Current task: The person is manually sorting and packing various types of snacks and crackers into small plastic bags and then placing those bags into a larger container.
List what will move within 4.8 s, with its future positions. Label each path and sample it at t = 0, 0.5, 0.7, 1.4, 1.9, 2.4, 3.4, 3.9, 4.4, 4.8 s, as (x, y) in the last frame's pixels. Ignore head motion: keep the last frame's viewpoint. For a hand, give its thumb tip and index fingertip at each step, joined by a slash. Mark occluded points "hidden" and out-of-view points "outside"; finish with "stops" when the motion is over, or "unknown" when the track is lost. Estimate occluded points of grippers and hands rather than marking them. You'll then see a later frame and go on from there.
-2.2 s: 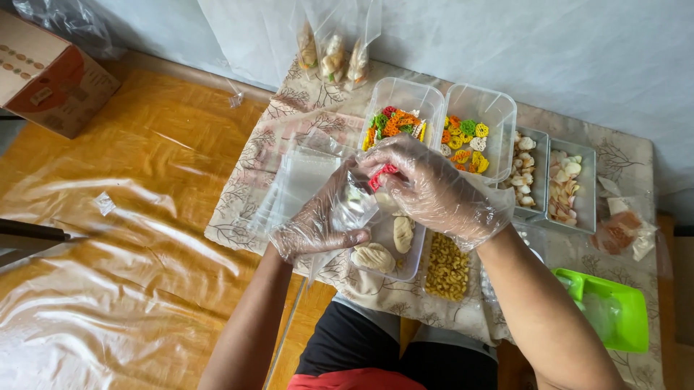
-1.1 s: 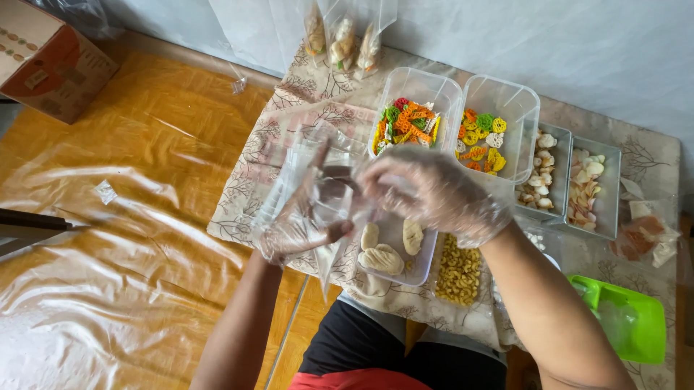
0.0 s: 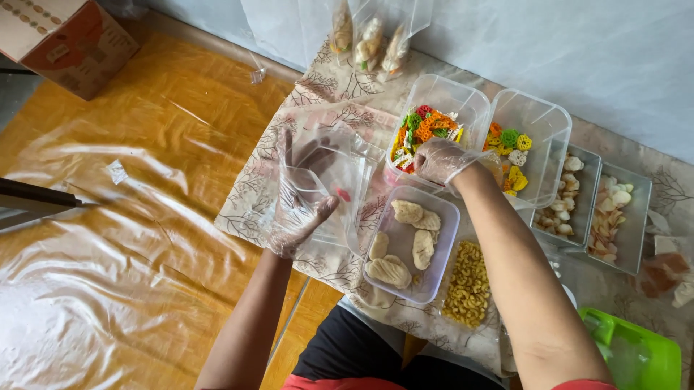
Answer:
clear plastic zip bag: (331, 190) (328, 192) (328, 190) (330, 190) (357, 193) (348, 186) (327, 182) (334, 189) (367, 213) (436, 237)
red lattice cracker: (343, 195) (345, 195) (344, 197) (347, 194) (361, 200) (358, 202) (352, 206) (352, 213) (368, 216) (384, 219)
orange lattice cracker: hidden hidden hidden (412, 142) (380, 172) (364, 179) (339, 190) (340, 197) (364, 225) (396, 246)
left hand: (343, 206)/(292, 127) (330, 198)/(289, 119) (334, 200)/(289, 120) (347, 199)/(303, 115) (377, 216)/(355, 126) (369, 216)/(337, 124) (282, 175)/(306, 110) (320, 180)/(321, 118) (389, 238)/(365, 140) (401, 240)/(374, 166)
right hand: (415, 171)/(420, 172) (406, 167)/(409, 169) (412, 168)/(414, 172) (418, 151)/(417, 149) (400, 159)/(393, 143) (431, 144)/(430, 145) (422, 151)/(420, 151) (433, 137)/(430, 134) (392, 193)/(392, 176) (464, 269)/(464, 258)

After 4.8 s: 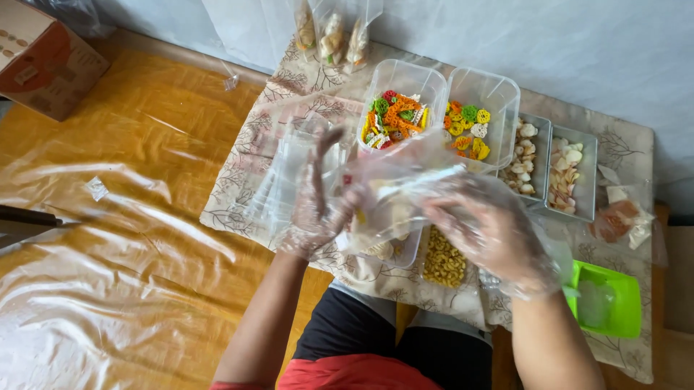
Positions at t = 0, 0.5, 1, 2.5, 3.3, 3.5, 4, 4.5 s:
clear plastic zip bag: (396, 190) (434, 216) (445, 274) (457, 231) (454, 226) (454, 225) (455, 228) (460, 224)
red lattice cracker: (348, 179) (420, 197) (410, 247) (417, 225) (414, 221) (414, 222) (414, 221) (417, 214)
orange lattice cracker: (365, 208) (400, 229) (394, 270) (408, 213) (404, 209) (404, 210) (404, 209) (407, 203)
yellow lattice cracker: (360, 217) (409, 234) (401, 266) (427, 241) (424, 239) (424, 240) (425, 239) (427, 233)
left hand: (366, 198)/(334, 133) (379, 215)/(380, 214) (372, 253)/(377, 240) (387, 217)/(385, 201) (390, 208)/(379, 200) (390, 207)/(378, 198) (391, 206)/(381, 200) (393, 204)/(383, 195)
right hand: (423, 215)/(420, 203) (486, 279)/(488, 270) (469, 345)/(478, 282) (494, 278)/(492, 240) (494, 266)/(489, 231) (494, 265)/(486, 230) (495, 267)/(488, 232) (495, 263)/(489, 226)

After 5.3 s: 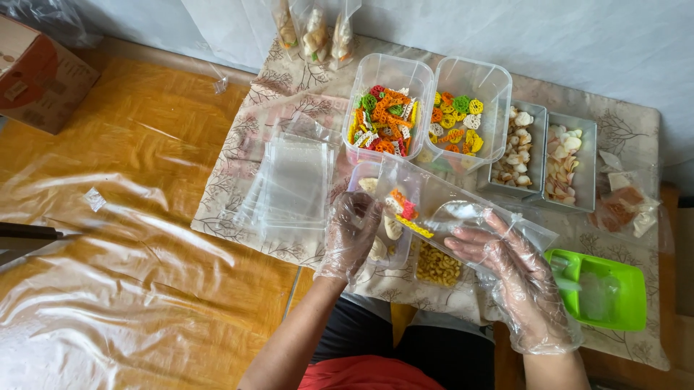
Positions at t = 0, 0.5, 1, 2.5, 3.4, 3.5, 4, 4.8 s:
clear plastic zip bag: (455, 217) (456, 218) (451, 223) (420, 257) (407, 223) (400, 214) (412, 226) (409, 220)
red lattice cracker: (408, 210) (405, 212) (403, 216) (412, 271) hidden hidden hidden hidden
orange lattice cracker: (398, 197) (396, 200) (391, 204) hidden hidden hidden (409, 237) (403, 231)
yellow lattice cracker: (414, 226) (412, 231) (411, 234) hidden hidden hidden (416, 244) (409, 241)
left hand: (382, 206)/(372, 203) (379, 207)/(366, 201) (381, 195)/(377, 200) (427, 303)/(441, 210) (435, 251)/(401, 174) (431, 250)/(394, 177) (443, 273)/(417, 206) (436, 266)/(410, 200)
right hand: (496, 252)/(488, 213) (500, 250)/(490, 213) (494, 253)/(481, 221) (470, 286)/(487, 262) (413, 278)/(445, 211) (451, 244)/(465, 202) (508, 170)/(528, 132) (507, 162)/(511, 145)

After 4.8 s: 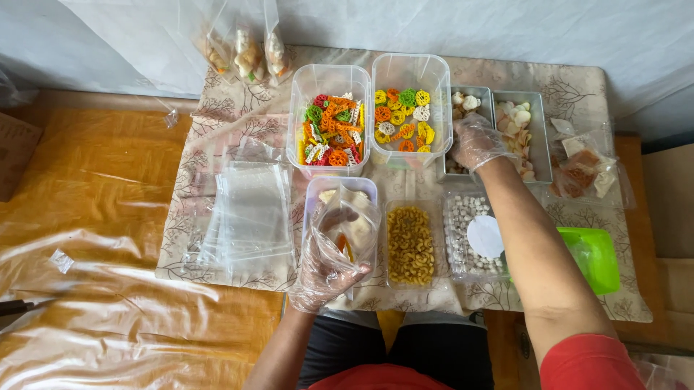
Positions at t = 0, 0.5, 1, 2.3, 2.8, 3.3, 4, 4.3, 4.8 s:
clear plastic zip bag: (345, 230) (339, 225) (337, 224) (350, 211) (371, 211) (355, 212) (357, 213) (359, 212) (365, 210)
handful of small beige crackers: hidden hidden (459, 136) (350, 211) stops
small round beige cracker: hidden hidden hidden (456, 129) (392, 180) hidden hidden hidden hidden
small round beige cracker: hidden hidden hidden hidden hidden hidden (463, 140) (440, 134) hidden
left hand: (377, 271)/(345, 210) (375, 264)/(341, 206) (375, 265)/(328, 201) (371, 247)/(333, 180) (383, 240)/(342, 186) (374, 247)/(333, 181) (370, 257)/(333, 191) (373, 245)/(338, 189) (382, 245)/(346, 187)
right hand: (451, 147)/(452, 130) (449, 140)/(451, 128) (455, 143)/(454, 127) (456, 142)/(461, 119) (393, 197)/(392, 184) (482, 117)/(481, 110) (463, 147)/(468, 138) (440, 144)/(445, 127) (380, 204)/(375, 190)

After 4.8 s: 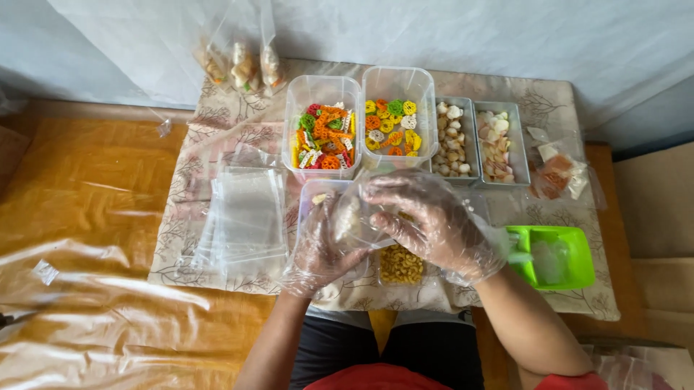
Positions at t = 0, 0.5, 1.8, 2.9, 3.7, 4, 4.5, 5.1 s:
clear plastic zip bag: (358, 214) (295, 210) (364, 239) (409, 223) (420, 152) (409, 166) (402, 178) (400, 167)
red lattice cracker: hidden hidden hidden hidden (404, 187) (402, 190) (383, 193) hidden
handful of small beige crackers: (346, 219) (339, 230) (374, 244) hidden (417, 181) (414, 183) (395, 190) hidden
left hand: (373, 249)/(338, 192) (334, 238)/(285, 161) (371, 236)/(367, 213) (360, 192)/(368, 205) (353, 161)/(359, 154) (354, 171)/(365, 162) (373, 174)/(374, 166) (383, 176)/(379, 163)
right hand: (373, 208)/(368, 194) (371, 241)/(356, 229) (385, 215)/(380, 218) (407, 247)/(414, 227) (439, 179)/(439, 174) (431, 175)/(431, 174) (432, 177)/(431, 171) (412, 181)/(419, 168)

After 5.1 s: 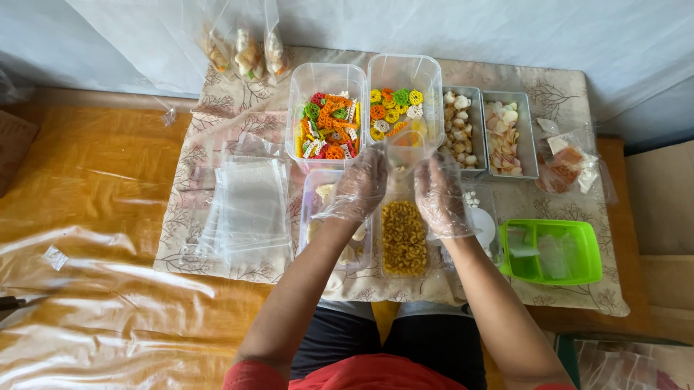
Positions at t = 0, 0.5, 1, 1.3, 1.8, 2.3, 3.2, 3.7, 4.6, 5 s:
large oval cream cracker: (313, 230) (313, 230) (313, 230) (313, 230) (313, 230) (313, 230) (383, 173) (431, 134) (394, 168) (394, 168)
left hand: (386, 162)/(383, 149) (390, 161)/(388, 158) (395, 164)/(393, 161) (378, 162)/(379, 143) (311, 181)/(312, 167) (294, 214)/(295, 204) (290, 210)/(292, 205) (290, 215)/(292, 210) (299, 216)/(294, 215) (276, 205)/(276, 203)
right hand: (416, 168)/(422, 154) (417, 165)/(420, 144) (406, 163)/(404, 143) (434, 160)/(432, 143) (448, 180)/(461, 157) (346, 225)/(343, 219) (311, 231)/(306, 212) (436, 141)/(432, 127) (541, 158)/(546, 145) (510, 155)/(516, 142)

